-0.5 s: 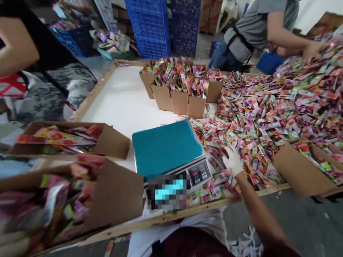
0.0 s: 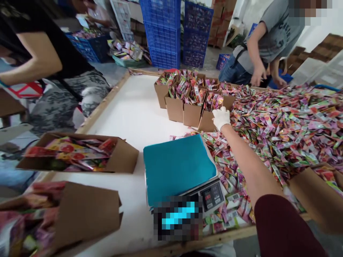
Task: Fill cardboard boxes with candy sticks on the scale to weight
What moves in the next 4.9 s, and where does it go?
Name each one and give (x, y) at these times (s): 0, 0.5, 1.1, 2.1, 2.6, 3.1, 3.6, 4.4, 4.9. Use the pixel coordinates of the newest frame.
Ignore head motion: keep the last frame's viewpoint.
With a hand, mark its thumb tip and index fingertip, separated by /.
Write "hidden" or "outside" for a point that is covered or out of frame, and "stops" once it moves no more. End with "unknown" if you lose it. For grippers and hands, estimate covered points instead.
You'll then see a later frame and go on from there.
cardboard box of candy sticks: hidden (56, 205) (34, 223) stops
labelled cardboard box of candy sticks: (210, 113) (223, 212) hidden (208, 200) (191, 200) (187, 201) (206, 190) (197, 175) (193, 166)
bunch of pink and green candy sticks: hidden hidden hidden (250, 157) (203, 150) (185, 166) hidden hidden hidden
right hand: (214, 118)/(213, 114) (223, 131)/(220, 129) (178, 188)/(168, 164) (250, 161)/(249, 161) (209, 150)/(224, 144) (259, 145)/(261, 146) (237, 184)/(226, 170) (184, 163)/(191, 171) (248, 150)/(242, 143)

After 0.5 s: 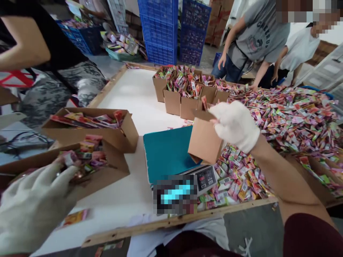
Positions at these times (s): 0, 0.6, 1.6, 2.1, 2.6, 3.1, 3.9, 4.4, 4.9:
cardboard box of candy sticks: (70, 173) (52, 186) stops
labelled cardboard box of candy sticks: (206, 136) (214, 164) (199, 153) (187, 154) (184, 152) (199, 150) (192, 150) (189, 145) (189, 145)
bunch of pink and green candy sticks: hidden hidden (239, 145) (197, 127) (182, 140) hidden hidden hidden hidden
left hand: (87, 182)/(90, 159) (182, 181)/(148, 143) (174, 148)/(175, 140) (162, 157)/(163, 152) (158, 155)/(155, 150) (186, 144)/(178, 145) (192, 160)/(184, 163) (146, 168)/(158, 149) unknown
right hand: (214, 116)/(212, 115) (178, 147)/(170, 131) (239, 149)/(238, 149) (202, 127)/(215, 125) (244, 130)/(247, 132) (223, 152)/(216, 147) (181, 143)/(187, 151) (235, 135)/(231, 130) (228, 170)/(225, 164)

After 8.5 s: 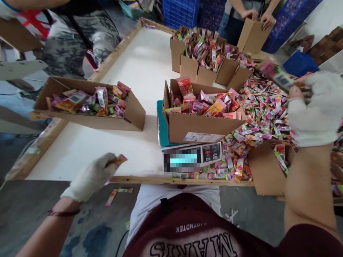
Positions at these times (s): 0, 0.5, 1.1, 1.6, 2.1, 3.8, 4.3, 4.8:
labelled cardboard box of candy sticks: (204, 112) (204, 112) (167, 126) (128, 130) (85, 134) (71, 134) (79, 137) (92, 119)
cardboard box of candy sticks: (274, 168) (274, 168) (278, 171) (214, 110) (205, 103) stops
orange and pink candy stick: (117, 161) (232, 184) hidden hidden hidden hidden hidden hidden
pink and green candy stick: (278, 76) (238, 192) hidden hidden hidden hidden hidden hidden
bunch of pink and green candy sticks: hidden hidden hidden hidden hidden (209, 105) (287, 119) hidden
left hand: (122, 163)/(118, 168) (227, 192)/(233, 185) (164, 147)/(167, 150) unknown
right hand: (293, 91)/(292, 82) (221, 184)/(217, 185) (280, 170)/(282, 171) (221, 121)/(221, 118) (249, 119)/(252, 104) (208, 102)/(212, 94) (314, 130)/(301, 119) (256, 119)/(252, 108)

